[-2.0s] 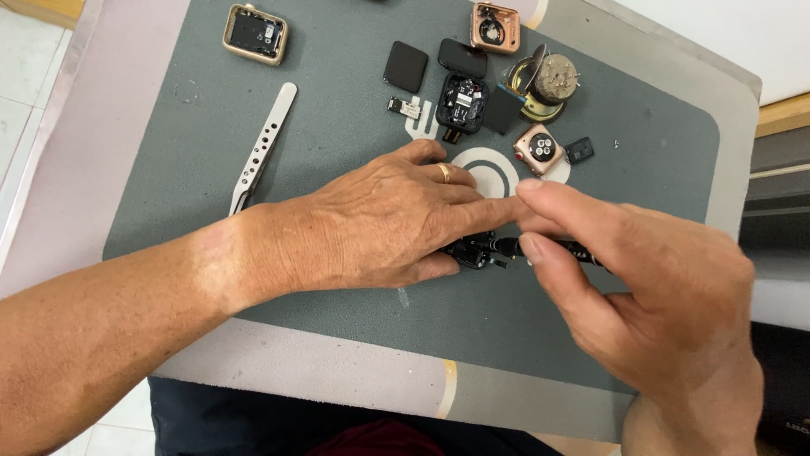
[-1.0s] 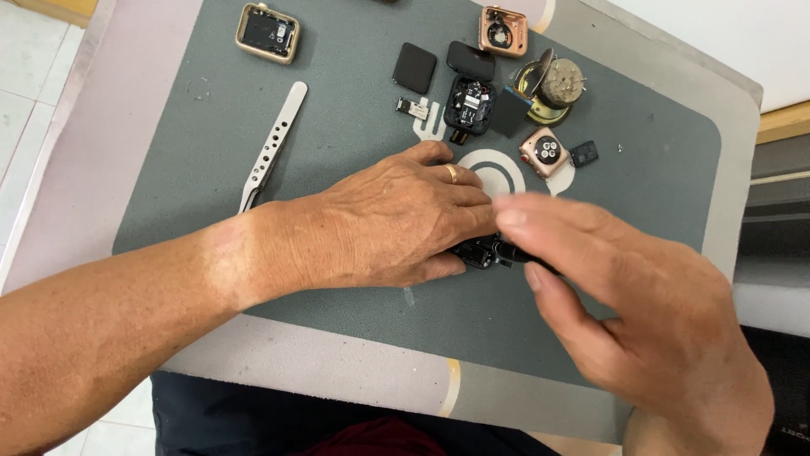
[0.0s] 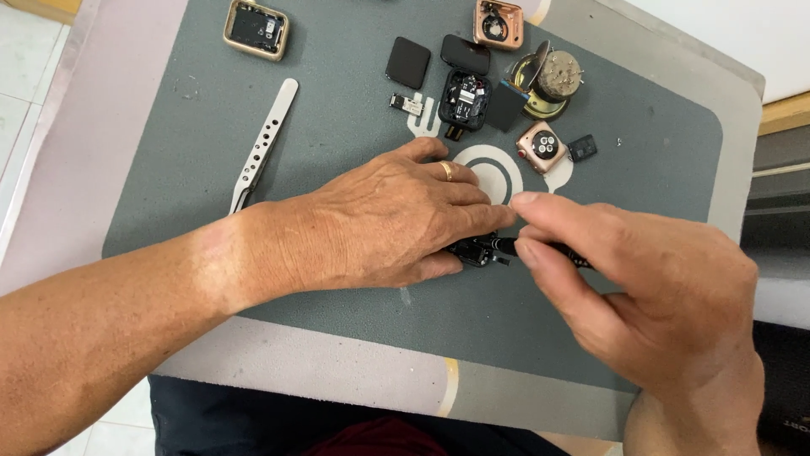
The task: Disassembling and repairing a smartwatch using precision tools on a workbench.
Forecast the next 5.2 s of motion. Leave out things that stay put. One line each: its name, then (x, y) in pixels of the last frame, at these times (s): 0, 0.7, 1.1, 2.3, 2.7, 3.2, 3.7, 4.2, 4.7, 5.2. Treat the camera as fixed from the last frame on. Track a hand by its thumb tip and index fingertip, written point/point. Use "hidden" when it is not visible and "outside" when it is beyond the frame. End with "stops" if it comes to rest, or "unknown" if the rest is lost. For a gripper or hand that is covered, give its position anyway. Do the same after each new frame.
black precision screwdriver: (554, 251) (528, 256) (503, 256) (525, 256) (527, 257) (535, 256) (544, 254) (557, 253) (538, 255) (517, 250)
left hand: (454, 273)/(509, 219) (455, 272)/(488, 226) (455, 272)/(472, 233) (456, 269)/(477, 232) (456, 268)/(479, 230) (455, 272)/(492, 228) (457, 276)/(499, 222) (453, 272)/(523, 198) (451, 268)/(492, 217) (453, 268)/(494, 218)
right hand: (536, 231)/(531, 199) (530, 250)/(513, 218) (531, 260)/(497, 217) (526, 250)/(507, 219) (541, 251)/(511, 221) (527, 247)/(518, 212) (534, 239)/(526, 203) (553, 243)/(539, 200) (548, 249)/(516, 214) (535, 249)/(512, 211)

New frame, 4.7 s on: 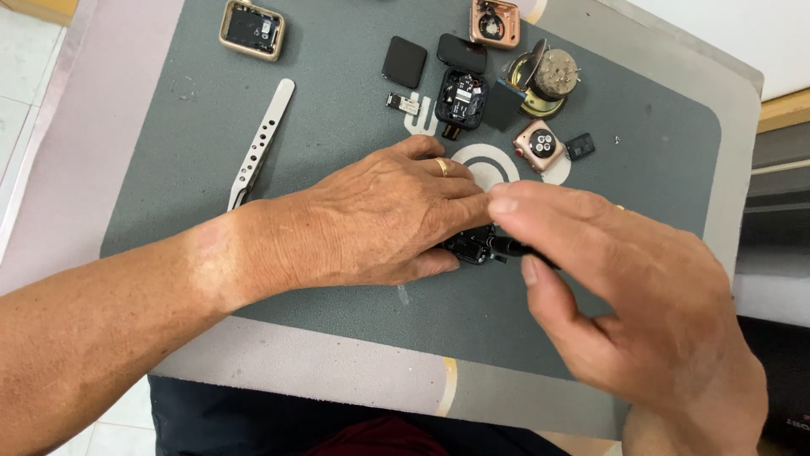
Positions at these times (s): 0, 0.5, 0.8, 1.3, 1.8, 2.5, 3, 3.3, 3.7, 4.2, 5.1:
black precision screwdriver: (532, 252) (511, 247) (543, 248) (539, 249) (507, 250) (536, 253) (521, 249) (513, 247) (500, 244) (504, 244) (509, 241)
left hand: (447, 267)/(488, 215) (449, 266)/(489, 217) (450, 268)/(506, 207) (453, 268)/(491, 216) (450, 268)/(484, 222) (451, 270)/(496, 218) (451, 274)/(470, 233) (453, 270)/(472, 230) (450, 270)/(490, 224) stops
right hand: (542, 247)/(509, 211) (529, 246)/(505, 209) (531, 229)/(525, 195) (533, 232)/(519, 203) (536, 236)/(503, 210) (525, 237)/(514, 207) (533, 260)/(489, 224) (515, 250)/(498, 214) (522, 240)/(510, 207) (527, 234)/(506, 208) (532, 228)/(508, 206)

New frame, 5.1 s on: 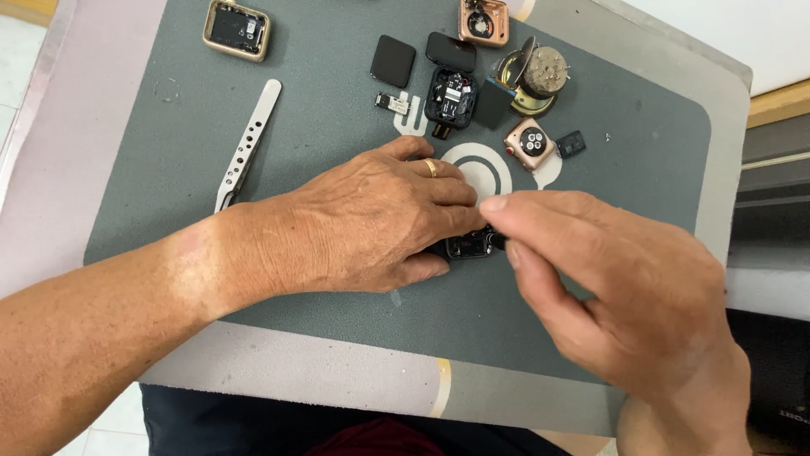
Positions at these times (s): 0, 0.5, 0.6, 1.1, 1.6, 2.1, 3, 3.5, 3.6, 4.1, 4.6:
black precision screwdriver: (500, 241) (531, 245) (543, 243) (551, 235) (550, 239) (552, 234) (544, 244) (532, 241) (538, 245) hidden hidden
left hand: (438, 274)/(485, 221) (440, 281)/(486, 220) (442, 282)/(483, 225) (467, 268)/(475, 200) (453, 277)/(506, 196) (451, 268)/(476, 202) (444, 271)/(473, 204) (449, 267)/(467, 211) (449, 268)/(470, 207) (450, 262)/(477, 205) (452, 249)/(476, 201)
right hand: (522, 227)/(498, 206) (534, 239)/(505, 203) (532, 223)/(518, 191) (543, 224)/(526, 167) (540, 239)/(520, 177) (530, 213)/(521, 175) (523, 219)/(522, 192) (532, 242)/(521, 174) (519, 232)/(512, 186) (513, 233)/(504, 179) (486, 259)/(469, 224)

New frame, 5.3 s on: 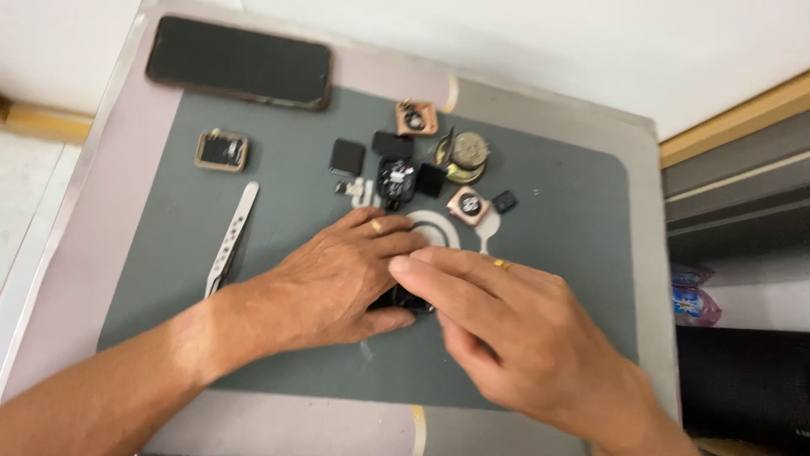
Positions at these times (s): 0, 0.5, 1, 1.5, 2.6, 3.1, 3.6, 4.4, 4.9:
black precision screwdriver: hidden (485, 293) (470, 295) (488, 298) (467, 303) (468, 301) (476, 304) (472, 303) (483, 297)
opened black smartwatch body: (409, 296) (422, 295) (425, 296) stops
right hand: (452, 292)/(406, 271) (460, 271)/(459, 241) (469, 295)/(450, 238) (463, 270)/(467, 250) (447, 310)/(444, 258) (462, 299)/(445, 256) (464, 297)/(450, 264) (473, 315)/(450, 252) (469, 286)/(462, 251)

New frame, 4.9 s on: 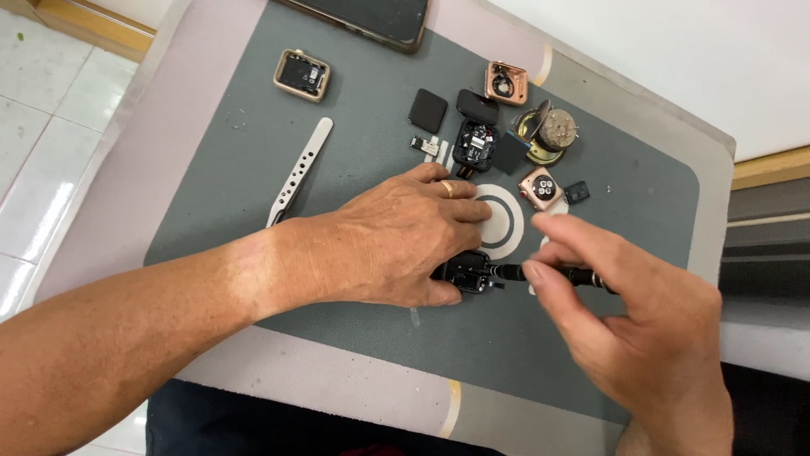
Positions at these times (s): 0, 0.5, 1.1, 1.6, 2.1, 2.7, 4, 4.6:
black precision screwdriver: (557, 275) (542, 281) (539, 277) (544, 275) (557, 278) (550, 272) (559, 271) (545, 268)
right hand: (540, 261)/(546, 222) (518, 288)/(522, 239) (514, 286)/(537, 220) (536, 285)/(550, 204) (556, 280)/(566, 214) (540, 276)/(550, 211) (546, 278)/(560, 210) (535, 271)/(537, 214)

